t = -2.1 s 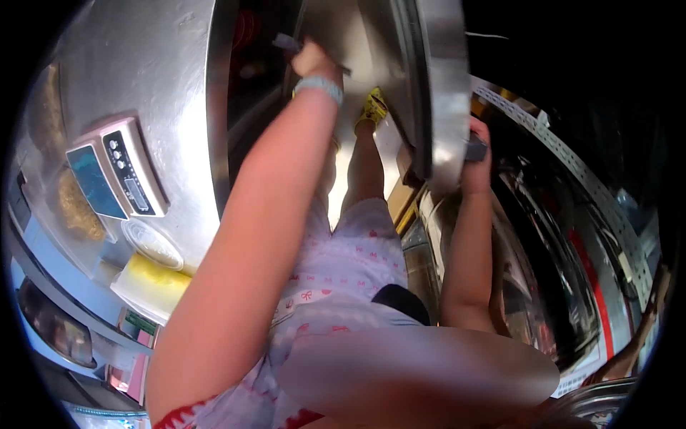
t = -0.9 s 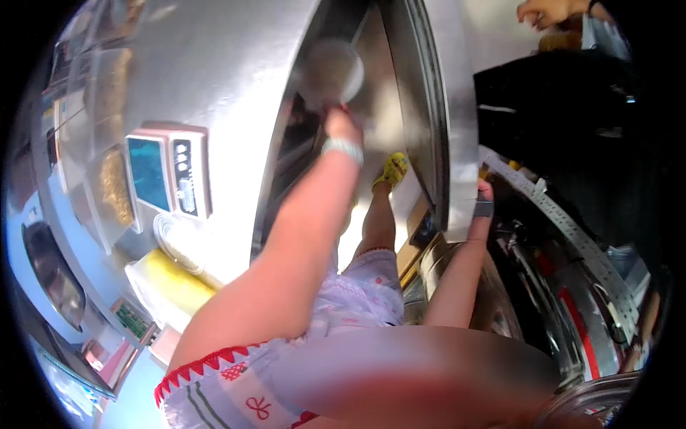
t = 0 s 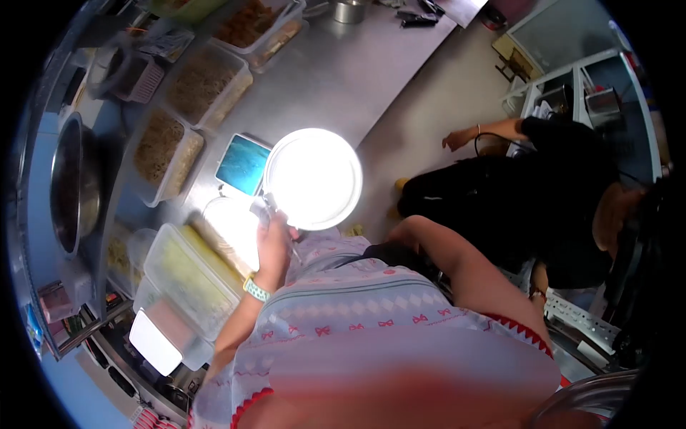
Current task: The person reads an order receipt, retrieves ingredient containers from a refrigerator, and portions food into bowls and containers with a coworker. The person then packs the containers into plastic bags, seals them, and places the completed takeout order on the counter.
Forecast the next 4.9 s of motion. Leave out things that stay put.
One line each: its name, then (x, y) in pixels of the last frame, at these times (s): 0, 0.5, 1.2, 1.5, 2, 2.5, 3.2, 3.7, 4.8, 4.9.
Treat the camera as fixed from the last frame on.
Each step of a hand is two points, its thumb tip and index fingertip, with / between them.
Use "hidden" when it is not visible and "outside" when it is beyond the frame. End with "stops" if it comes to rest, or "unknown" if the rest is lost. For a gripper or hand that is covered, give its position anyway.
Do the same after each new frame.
white plastic food bowl: (313, 180) (294, 114) (339, 33) (346, 34) (357, 37) (379, 44) (386, 49) (384, 44) stops
round translucent plastic lid: (313, 178) (296, 115) (337, 37) (343, 37) (355, 39) (377, 46) (383, 51) (381, 46) stops
printed paper order receipt: (268, 209) (259, 152) (339, 66) (347, 71) (365, 68) (338, 64) (349, 69) (348, 66) (340, 59) (340, 64)
left hand: (280, 213)/(286, 211) (269, 147)/(274, 150) (339, 56)/(341, 61) (346, 59)/(347, 64) (366, 57)/(368, 60) (344, 56)/(342, 57) (357, 66)/(358, 64) (356, 60)/(354, 63) (356, 53)/(352, 57) (353, 57)/(348, 64)
right hand: (383, 233)/(382, 241) (385, 143)/(386, 156) (430, 48)/(423, 55) (365, 19)/(359, 24) (328, 33)/(325, 32) (346, 51)/(344, 52) (351, 46)/(353, 48) (353, 41)/(352, 43) (387, 26)/(379, 39) (389, 28)/(381, 41)

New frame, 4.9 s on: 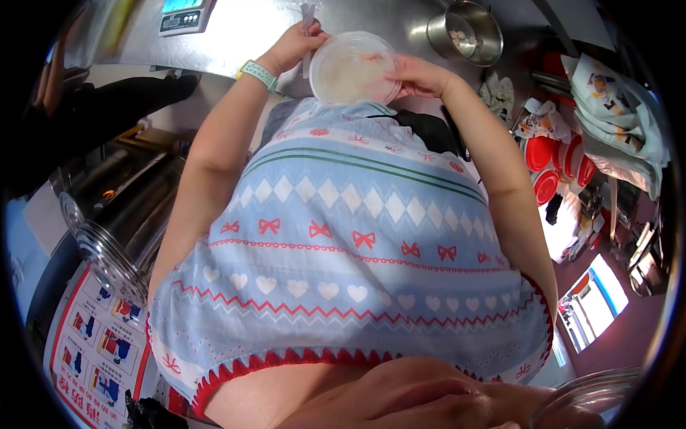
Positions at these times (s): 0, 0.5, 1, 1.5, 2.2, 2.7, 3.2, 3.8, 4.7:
white plastic food bowl: (353, 73) (344, 59) (346, 45) (345, 39) (326, 11) stops
round translucent plastic lid: (356, 70) (346, 55) (350, 41) (350, 37) (377, 67) (394, 50) stops
printed paper order receipt: (308, 26) (287, 30) (286, 32) (284, 28) (266, 42) (411, 40) (469, 35) hidden hidden
left hand: (327, 39)/(313, 36) (311, 34)/(294, 34) (311, 31)/(293, 32) (306, 26)/(292, 32) (274, 25)/(270, 32) (409, 35)/(425, 33) (438, 64)/(455, 35) unknown
right hand: (385, 77)/(365, 70) (379, 61)/(364, 45) (381, 49)/(375, 27) (376, 52)/(375, 45) (413, 87)/(391, 81) (431, 13)/(409, 10) (505, 25)/(477, 5) unknown

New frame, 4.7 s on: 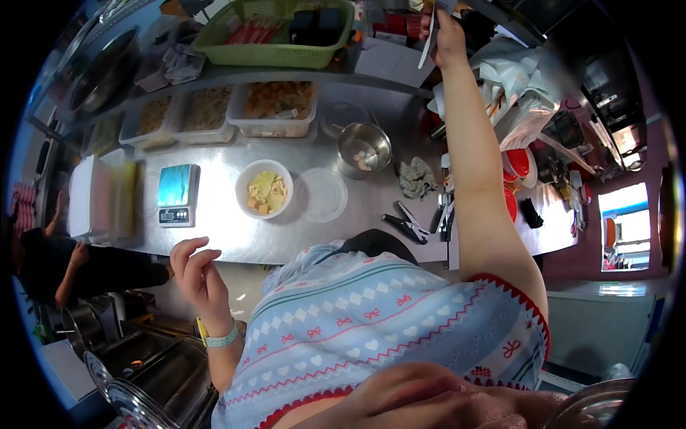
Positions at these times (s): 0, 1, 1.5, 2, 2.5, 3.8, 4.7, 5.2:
white plastic food bowl: (264, 190) (264, 190) (264, 190) (264, 195) (200, 178) (190, 179) stops
digital kitchen scale with blue top: (178, 195) (178, 195) (178, 195) (173, 190) (195, 197) (207, 198) stops
left hand: (208, 261)/(215, 256) (211, 244)/(215, 239) (204, 215)/(174, 211) (186, 200)/(163, 184) (200, 213)/(174, 193) (91, 234)/(93, 231) (64, 225)/(64, 220) unknown
right hand: (437, 9)/(423, 15) (409, 109)/(411, 103) (295, 188)/(299, 192) (292, 197)/(290, 195) (219, 185)/(220, 182) (219, 225)/(215, 219) (95, 83)/(96, 71) unknown

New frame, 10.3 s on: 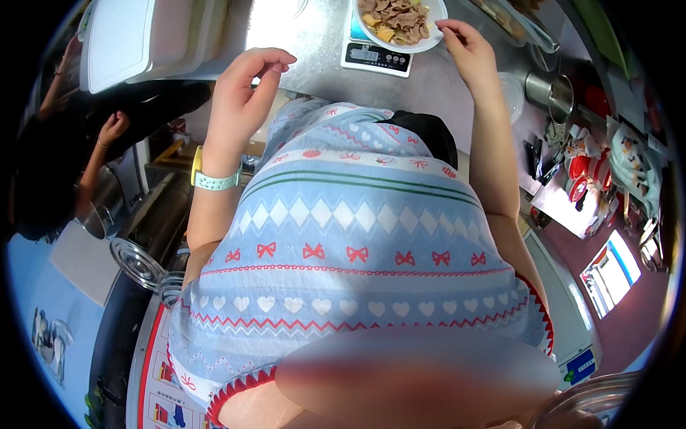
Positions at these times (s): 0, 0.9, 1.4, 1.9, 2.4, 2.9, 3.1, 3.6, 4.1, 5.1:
left hand: (276, 69)/(289, 61) (267, 80)/(279, 72) (271, 87)/(284, 79) unknown
right hand: (443, 30)/(437, 22) (400, 29)/(386, 16) (413, 20)/(402, 9) (413, 16)/(406, 4) (412, 43)/(405, 32) (403, 37)/(404, 26) (403, 23)/(403, 16) (425, 22)/(420, 12) (484, 72)/(475, 62) (445, 76)/(444, 68)

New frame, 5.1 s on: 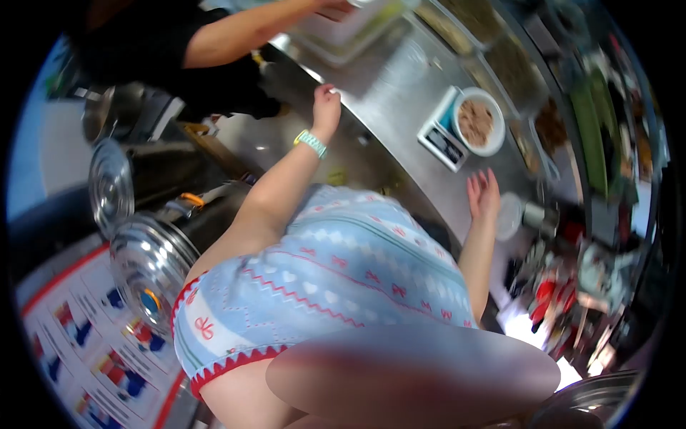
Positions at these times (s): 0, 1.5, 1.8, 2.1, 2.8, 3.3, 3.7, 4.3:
white plastic food bowl: (478, 122) (303, 265) (288, 264) (289, 268) (291, 262) stops
handful of sliced cooked meat: (475, 122) (304, 264) (288, 262) stops
left hand: (334, 92)/(329, 84) (303, 280)/(303, 280) (293, 273)/(292, 273) stops
right hand: (491, 174)/(488, 170) (307, 253)/(309, 252) (276, 253)/(285, 251) (270, 269)/(277, 271) (306, 259)/(308, 259) (303, 261)/(304, 261) (295, 250)/(297, 250) (299, 255)/(300, 256)

